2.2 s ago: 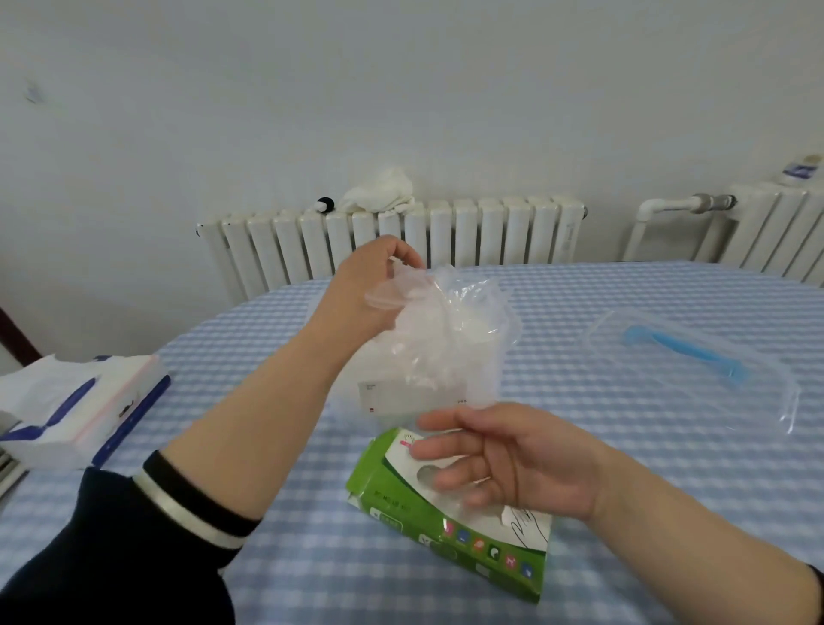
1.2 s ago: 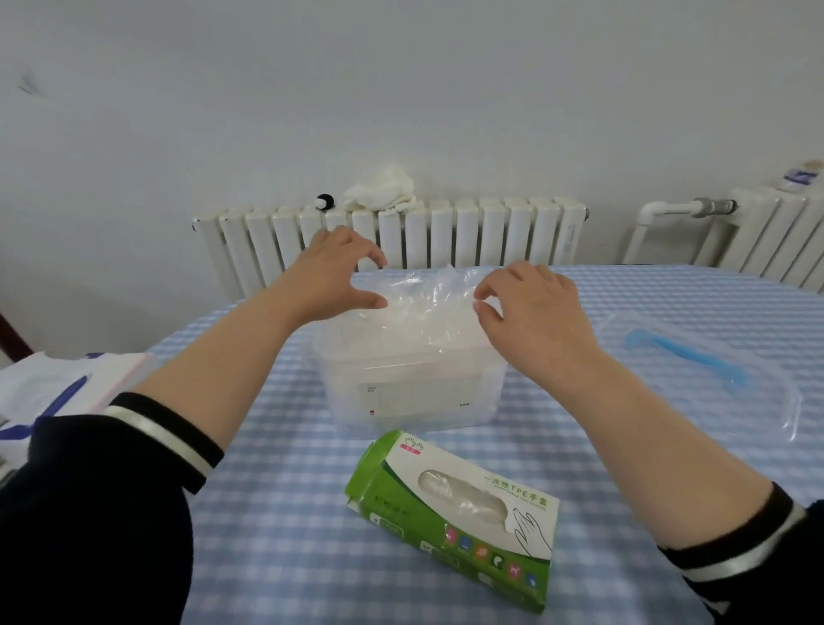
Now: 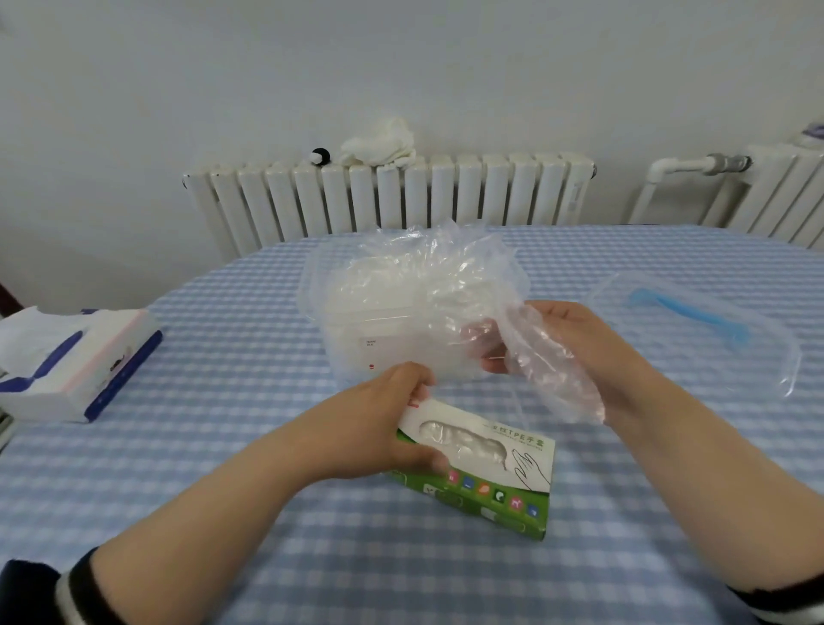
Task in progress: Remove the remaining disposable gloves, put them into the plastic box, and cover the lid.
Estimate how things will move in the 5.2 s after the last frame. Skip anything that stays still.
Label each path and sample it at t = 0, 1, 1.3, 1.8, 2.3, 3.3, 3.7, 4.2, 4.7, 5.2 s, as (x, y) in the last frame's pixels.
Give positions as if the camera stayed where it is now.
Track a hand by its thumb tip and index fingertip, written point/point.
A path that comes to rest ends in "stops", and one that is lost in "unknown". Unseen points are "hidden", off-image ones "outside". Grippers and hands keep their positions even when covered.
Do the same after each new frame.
clear disposable glove: (521, 345) (440, 262) (441, 265) hidden hidden hidden hidden hidden hidden hidden
clear disposable glove: hidden hidden hidden (450, 433) (489, 353) (437, 262) (448, 259) hidden hidden hidden
clear disposable glove: hidden hidden hidden hidden hidden hidden hidden (462, 407) (495, 361) (509, 331)
left hand: (447, 460)/(441, 381) (395, 227)/(401, 219) (384, 224)/(392, 212) (451, 461)/(442, 391) (462, 381)/(453, 345) (370, 238)/(369, 218) (368, 221)/(390, 166) (454, 488)/(451, 397) (479, 381)/(459, 246) (475, 270)/(487, 280)
right hand: (500, 318)/(475, 333) (457, 418)/(446, 413) (459, 447)/(417, 428) (449, 432)/(439, 444) (513, 313)/(483, 321) (457, 419)/(456, 422) (468, 437)/(426, 422) (466, 354)/(465, 362) (506, 305)/(471, 322) (493, 328)/(489, 347)

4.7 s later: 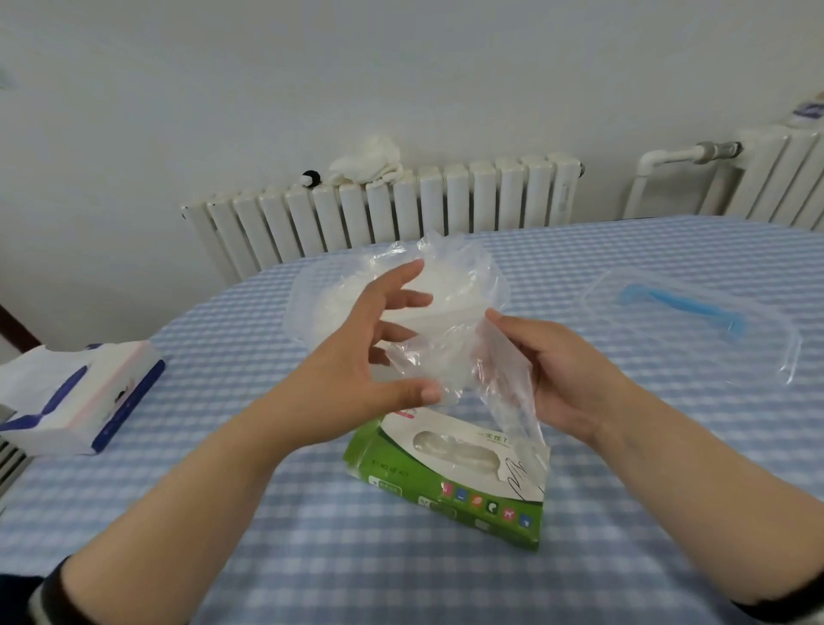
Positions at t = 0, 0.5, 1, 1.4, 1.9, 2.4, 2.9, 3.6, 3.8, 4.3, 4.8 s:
clear disposable glove: (479, 371) (487, 341) (430, 279) (421, 280) (425, 279) hidden hidden hidden hidden hidden hidden
clear disposable glove: hidden hidden hidden hidden hidden hidden (458, 372) (456, 338) (449, 284) (421, 281) (431, 275)
left hand: (450, 394)/(424, 263) (441, 285)/(455, 294) (406, 234)/(391, 232) (360, 252)/(365, 251) (396, 323)/(406, 316) (440, 453)/(446, 385) (425, 473)/(427, 415) (413, 280)/(466, 274) (378, 230)/(421, 211) (381, 307)/(367, 261) (415, 304)/(419, 295)
right hand: (481, 316)/(449, 335) (470, 339)/(466, 359) (435, 398)/(422, 447) (429, 428)/(426, 457) (448, 467)/(412, 445) (431, 450)/(417, 454) (484, 316)/(463, 332) (487, 308)/(491, 275) (516, 291)/(525, 258) (456, 375)/(456, 365) (445, 459)/(451, 430)

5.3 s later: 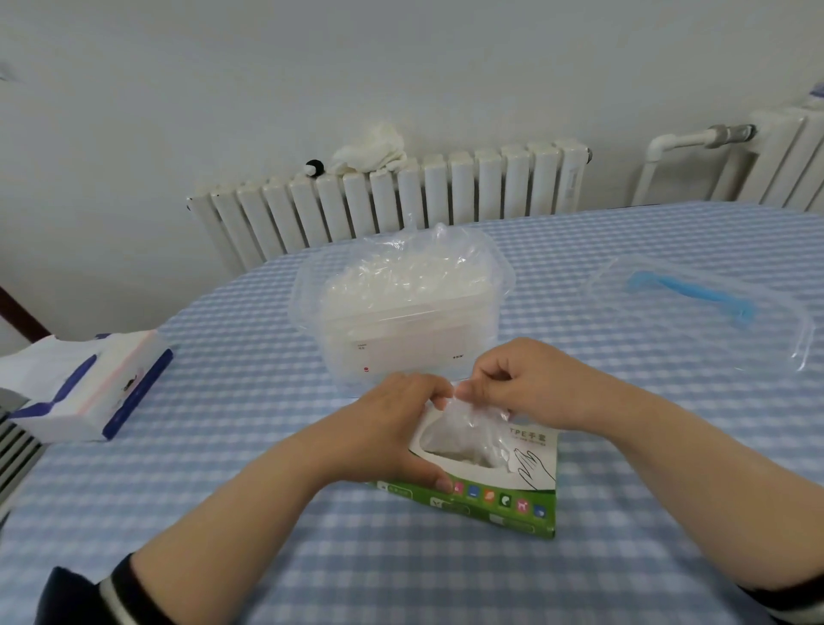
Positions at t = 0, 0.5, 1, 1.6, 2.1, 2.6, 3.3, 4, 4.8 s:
green and white glove carton: (458, 466) (462, 463) (462, 463) (462, 463) (462, 463) (472, 456) (473, 450) (473, 450) (473, 458)
clear disposable glove: (466, 429) (509, 360) (491, 307) (418, 266) (420, 267) hidden hidden hidden hidden
clear disposable glove: hidden hidden (468, 434) (468, 434) (471, 428) (483, 332) (487, 314) (423, 267) (417, 267)
left hand: (456, 482)/(461, 390) (474, 400)/(459, 333) (443, 240)/(449, 217) (340, 262)/(324, 229) (484, 351)/(469, 329) (465, 450)/(464, 382) (444, 233)/(450, 247) (359, 248)/(362, 260) (465, 474)/(465, 400)
right hand: (445, 386)/(485, 401) (528, 254)/(511, 321) (490, 295)/(505, 306) (480, 315)/(484, 320) (445, 399)/(461, 411) (521, 266)/(500, 310) (519, 265)/(520, 337) (464, 360)/(467, 365) (471, 339)/(472, 357)

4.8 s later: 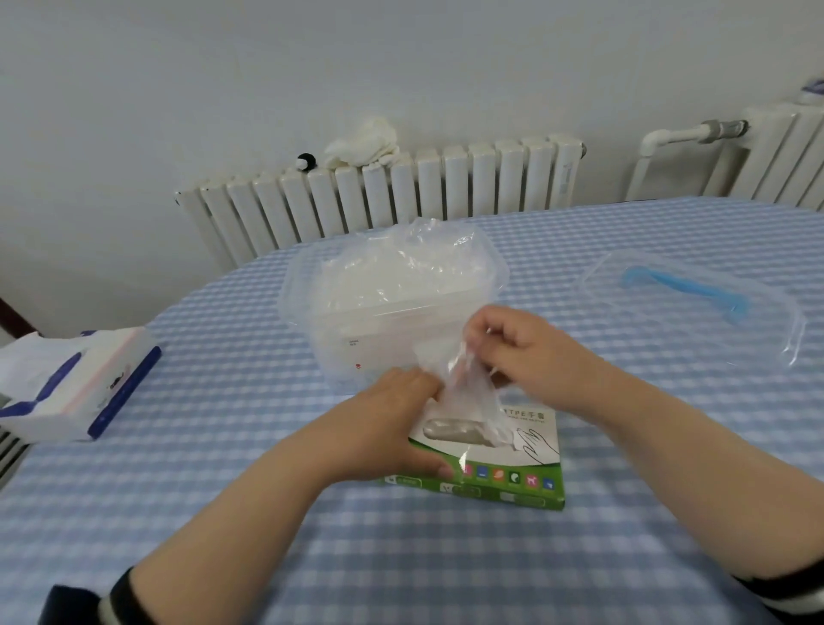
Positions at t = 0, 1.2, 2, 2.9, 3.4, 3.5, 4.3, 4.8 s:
clear disposable glove: (463, 393) (481, 330) (449, 358) (483, 318) (505, 351) (512, 343) (417, 260) (420, 257)
left hand: (457, 471)/(458, 397) (480, 287)/(471, 265) (442, 310)/(453, 273) (415, 317)/(428, 277) (549, 319)/(538, 229) (539, 308)/(549, 223) (342, 257)/(348, 214) (474, 375)/(469, 350)
right hand: (464, 334)/(465, 353) (517, 268)/(494, 277) (476, 296)/(441, 314) (514, 262)/(533, 221) (505, 288)/(504, 192) (520, 274)/(523, 180) (477, 319)/(475, 289) (462, 438)/(460, 409)

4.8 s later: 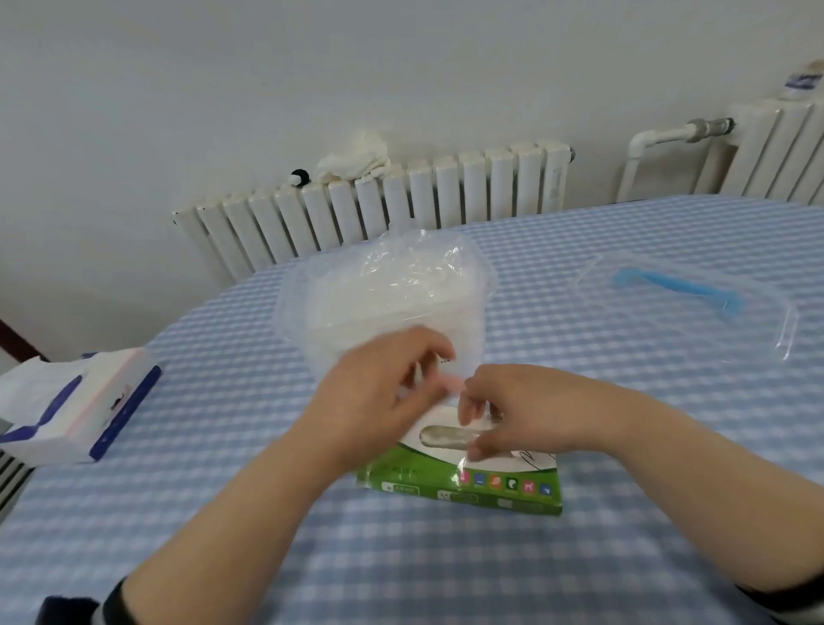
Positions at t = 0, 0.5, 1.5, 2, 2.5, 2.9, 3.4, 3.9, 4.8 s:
green and white glove carton: (461, 461) (464, 461) (462, 465) (462, 473) (467, 474) (470, 476) (463, 478) stops
clear disposable glove: hidden (458, 431) (455, 433) (470, 443) (457, 418) (460, 402) (516, 343) (480, 348) (431, 256)
left hand: (464, 384)/(459, 360) (458, 479)/(452, 383) (456, 483)/(448, 394) (462, 444)/(442, 390) (461, 437)/(445, 397) (456, 430)/(437, 386) (434, 400)/(438, 356) (449, 309)/(453, 291) (362, 214)/(357, 207)
right hand: (457, 447)/(455, 417) (445, 410)/(462, 417) (444, 403)/(442, 389) (447, 426)/(452, 424) (443, 385)/(427, 357) (466, 330)/(465, 353) (518, 270)/(509, 283) (463, 312)/(474, 290) (527, 258)/(541, 230)

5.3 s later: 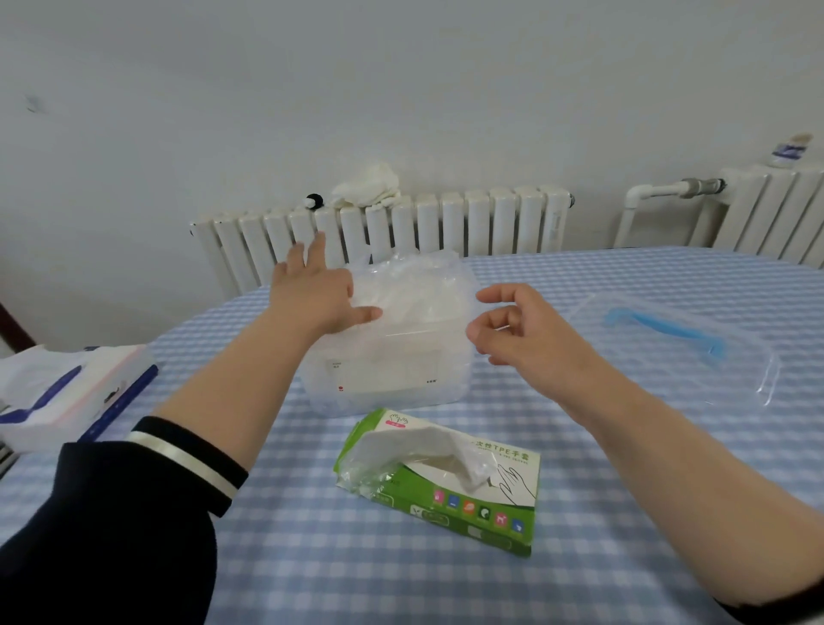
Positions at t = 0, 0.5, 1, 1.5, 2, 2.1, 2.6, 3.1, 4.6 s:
bunch of clear disposable gloves: (412, 457) (412, 457) (451, 427) (462, 411) (454, 451) (454, 451) (454, 451) (454, 451) (461, 458)
clear disposable glove: hidden hidden hidden hidden (458, 343) (448, 343) (463, 347) (419, 271) (402, 293)
left hand: (379, 309)/(348, 298) (448, 409)/(441, 380) (425, 449)/(433, 413) (425, 402)/(427, 358) (430, 387)/(436, 383) (410, 322)/(432, 349) (437, 330)/(446, 295) (348, 234)/(373, 219) (425, 452)/(444, 397)
right hand: (462, 324)/(473, 297) (409, 433)/(422, 422) (422, 406)/(430, 402) (439, 389)/(459, 378) (461, 333)/(454, 312) (449, 351)/(443, 305) (464, 338)/(477, 251) (509, 295)/(534, 239) (490, 320)/(472, 334)

